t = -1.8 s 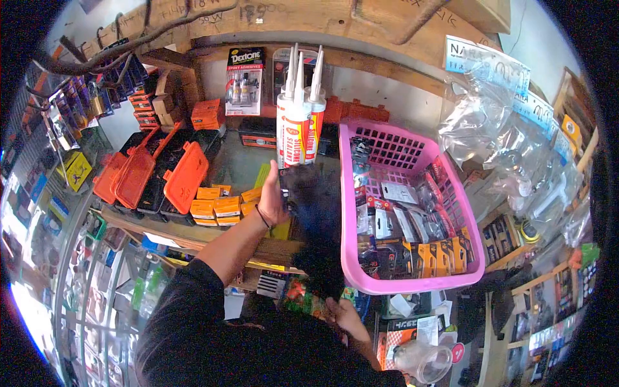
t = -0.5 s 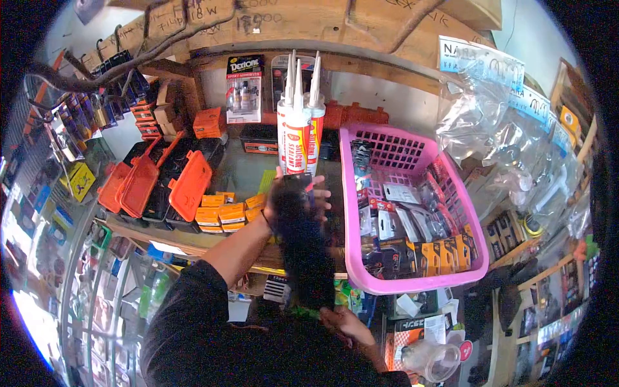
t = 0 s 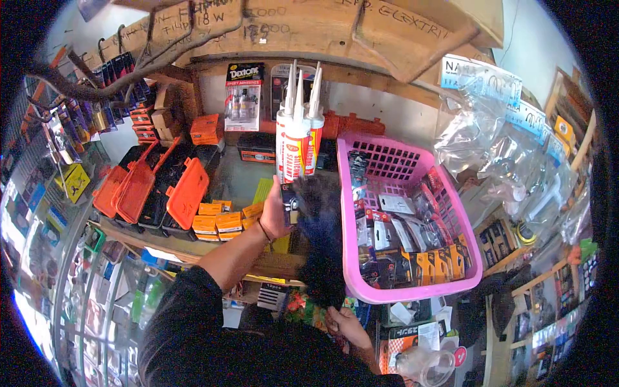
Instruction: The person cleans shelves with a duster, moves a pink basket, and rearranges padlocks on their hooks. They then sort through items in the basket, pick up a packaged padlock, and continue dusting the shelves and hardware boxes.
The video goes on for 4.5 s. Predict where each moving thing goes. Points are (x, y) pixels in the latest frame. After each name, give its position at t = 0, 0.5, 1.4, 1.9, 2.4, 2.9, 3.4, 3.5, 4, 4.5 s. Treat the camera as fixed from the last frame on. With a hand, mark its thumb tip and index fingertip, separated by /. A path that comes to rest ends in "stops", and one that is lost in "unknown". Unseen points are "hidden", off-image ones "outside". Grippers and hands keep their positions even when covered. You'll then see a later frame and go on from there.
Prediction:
black feather duster with pink handle: (323, 247) (298, 254) (299, 262) (318, 256) (322, 263) (306, 265) (304, 269) (318, 257) (312, 262) (313, 265)
small white product box: (291, 202) (303, 205) (307, 212) hidden hidden hidden (303, 218) hidden hidden hidden
left hand: (270, 173)/(312, 180) (275, 175)/(316, 186) (283, 180)/(324, 192) (288, 185)/(321, 193) (285, 187)/(319, 198) (286, 190)/(321, 198) (281, 192)/(321, 201) (275, 193)/(313, 195) (270, 195)/(312, 197) (265, 199)/(305, 196)
right hand: (327, 310)/(325, 322) (332, 322)/(330, 331) (321, 317)/(323, 331) (320, 318)/(321, 335) (320, 324)/(320, 341) (314, 326)/(318, 342) (333, 318)/(338, 330) (337, 312)/(342, 325) (346, 309)/(351, 322) (343, 312)/(346, 326)

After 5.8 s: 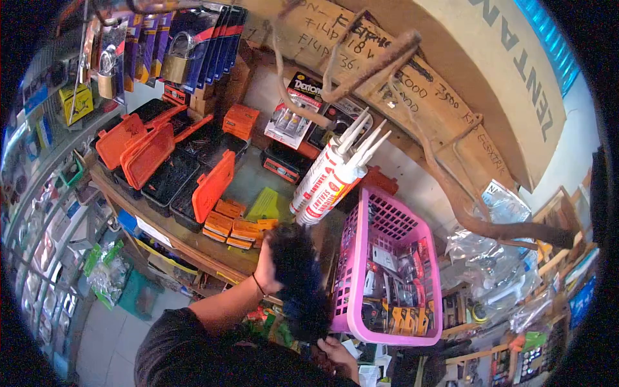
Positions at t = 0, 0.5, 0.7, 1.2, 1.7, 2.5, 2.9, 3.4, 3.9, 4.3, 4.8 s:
black feather duster with pink handle: (301, 288) (294, 291) (299, 291) (305, 287) (294, 296) (296, 294) (293, 293) (290, 293) (286, 297) (304, 291) (295, 297)
small white product box: hidden hidden hidden hidden hidden hidden hidden hidden (299, 255) (285, 259) hidden
left hand: (267, 231)/(302, 231) (267, 235)/(305, 235) (270, 233)/(302, 229) (269, 233)/(307, 232) (266, 233)/(307, 237) (265, 233)/(303, 233) (270, 234)/(308, 236) (268, 233)/(308, 235) (271, 233)/(310, 237) (270, 232)/(308, 235) (283, 233)/(320, 246)
right hand: (317, 340)/(315, 348) (319, 343)/(320, 354) (323, 343)/(325, 353) (325, 343)/(322, 349) (317, 349)/(314, 353) (316, 347)/(315, 357) (315, 345)/(316, 354) (315, 346)/(312, 352) (318, 344)/(323, 353) (319, 344)/(315, 348) (303, 353)/(303, 362)

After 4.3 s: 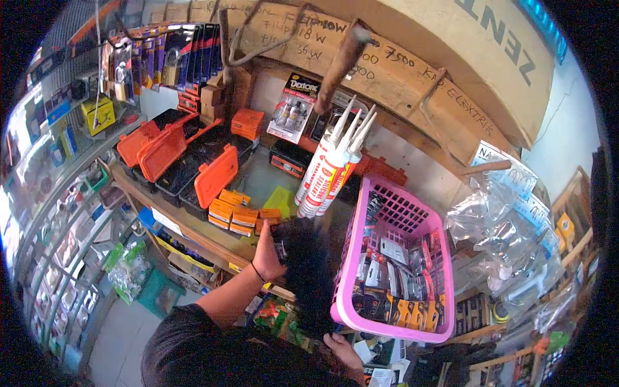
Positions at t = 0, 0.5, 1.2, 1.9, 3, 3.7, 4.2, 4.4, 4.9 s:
black feather duster with pink handle: (309, 283) (302, 290) (294, 290) (308, 290) (300, 299) (298, 301) (293, 302) (285, 299) (278, 295)
small white product box: (281, 244) hidden hidden hidden hidden hidden hidden hidden (311, 264)
left hand: (267, 217)/(305, 221) (280, 218)/(315, 230) (275, 217)/(311, 231) (275, 218)/(309, 228) (291, 231)/(328, 250) (287, 240)/(327, 262) (300, 229)/(331, 248) (304, 235)/(334, 264) (308, 238)/(331, 258)
right hand: (321, 337)/(319, 343) (307, 347)/(306, 357) (303, 347)/(303, 358) (307, 343)/(308, 356) (291, 344)/(288, 353) (291, 342)/(286, 352) (284, 340)/(277, 353) (280, 339)/(275, 351) (272, 336)/(265, 348)

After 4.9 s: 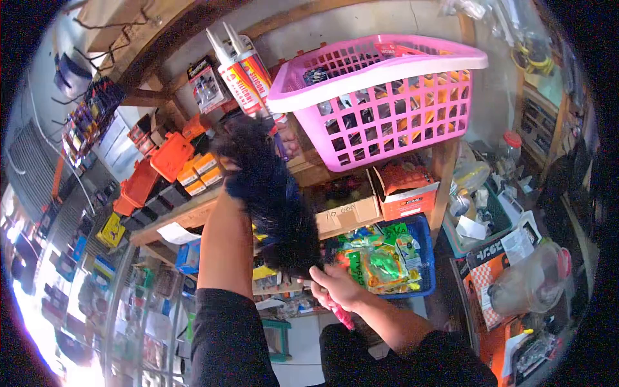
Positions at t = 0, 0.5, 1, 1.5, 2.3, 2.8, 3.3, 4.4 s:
black feather duster with pink handle: (276, 205) (282, 200) (292, 200) (302, 195) (303, 189) (297, 194) (301, 208) (296, 201)
small white product box: (275, 143) hidden hidden hidden hidden (252, 138) (254, 144) (259, 135)
left hand: (241, 120)/(285, 121) (252, 118)/(280, 119) (259, 121)/(280, 117) (235, 114)/(283, 112) (227, 118)/(278, 115) (229, 117)/(274, 111) (231, 119)/(281, 119) (230, 118)/(270, 110)
right hand: (313, 266)/(319, 289) (313, 269)/(315, 294) (319, 274)/(324, 294) (331, 266)/(327, 282) (331, 260)/(322, 275) (316, 266)/(313, 284) (311, 280)/(309, 301) (317, 274)/(316, 293)

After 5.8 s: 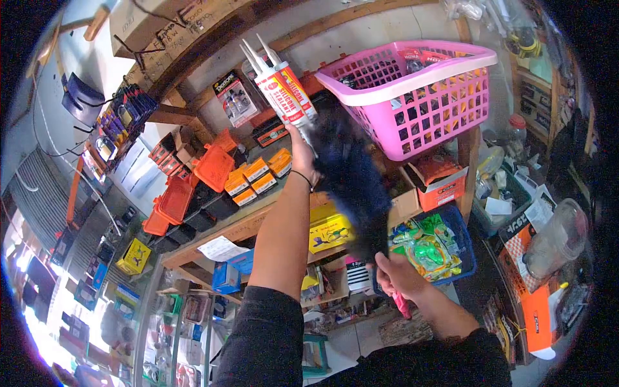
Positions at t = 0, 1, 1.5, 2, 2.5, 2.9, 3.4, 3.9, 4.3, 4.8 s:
black feather duster with pink handle: (355, 189) (355, 191) (356, 186) (361, 184) (355, 191) (357, 194) (366, 185) (367, 182) (351, 204) (350, 206)
small white product box: (310, 141) (311, 142) (309, 140) (314, 142) (308, 128) (309, 136) (313, 143) (311, 143) (322, 130) (320, 130)
left hand: (279, 125)/(315, 117) (278, 125)/(317, 117) (282, 124)/(315, 119) (285, 124)/(315, 118) (291, 122)/(334, 116) (280, 126)/(323, 119) (286, 121)/(323, 116) (278, 123)/(320, 114) (291, 128)/(334, 128) (297, 128)/(332, 123)
right hand: (380, 253)/(386, 273) (383, 255)/(388, 279) (379, 253)/(376, 272) (384, 248)/(376, 265) (386, 253)/(380, 272) (384, 258)/(383, 283) (391, 246)/(388, 269) (397, 244)/(396, 267) (388, 260)/(386, 279) (379, 264)/(381, 290)

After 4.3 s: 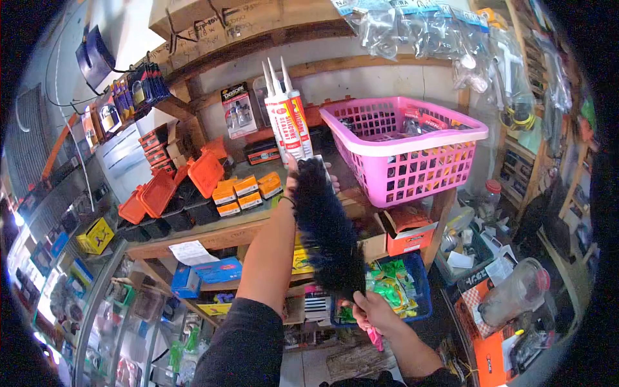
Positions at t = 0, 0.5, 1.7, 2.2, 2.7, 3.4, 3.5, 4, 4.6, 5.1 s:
black feather duster with pink handle: (329, 237) (327, 238) (346, 224) (336, 222) (336, 223) (341, 220) (331, 223) (328, 227) (334, 212) (316, 178)
small white product box: (318, 164) (314, 164) (306, 177) (307, 175) (311, 174) (303, 175) (306, 173) (318, 164) (274, 317) outside
left hand: (290, 156)/(329, 166) (293, 157)/(327, 160) (284, 153)/(311, 153) (291, 153)/(316, 157) (291, 155)/(325, 159) (283, 155)/(317, 156) (285, 154)/(328, 159) (288, 155)/(318, 156) (245, 297)/(283, 303) outside/(244, 386)
right hand: (355, 292)/(351, 309) (346, 295)/(345, 318) (369, 276)/(362, 297) (357, 280)/(346, 296) (349, 287)/(345, 306) (362, 277)/(363, 299) (364, 277)/(360, 296) (361, 279)/(354, 295) (354, 263)/(362, 231) (329, 202)/(331, 185)

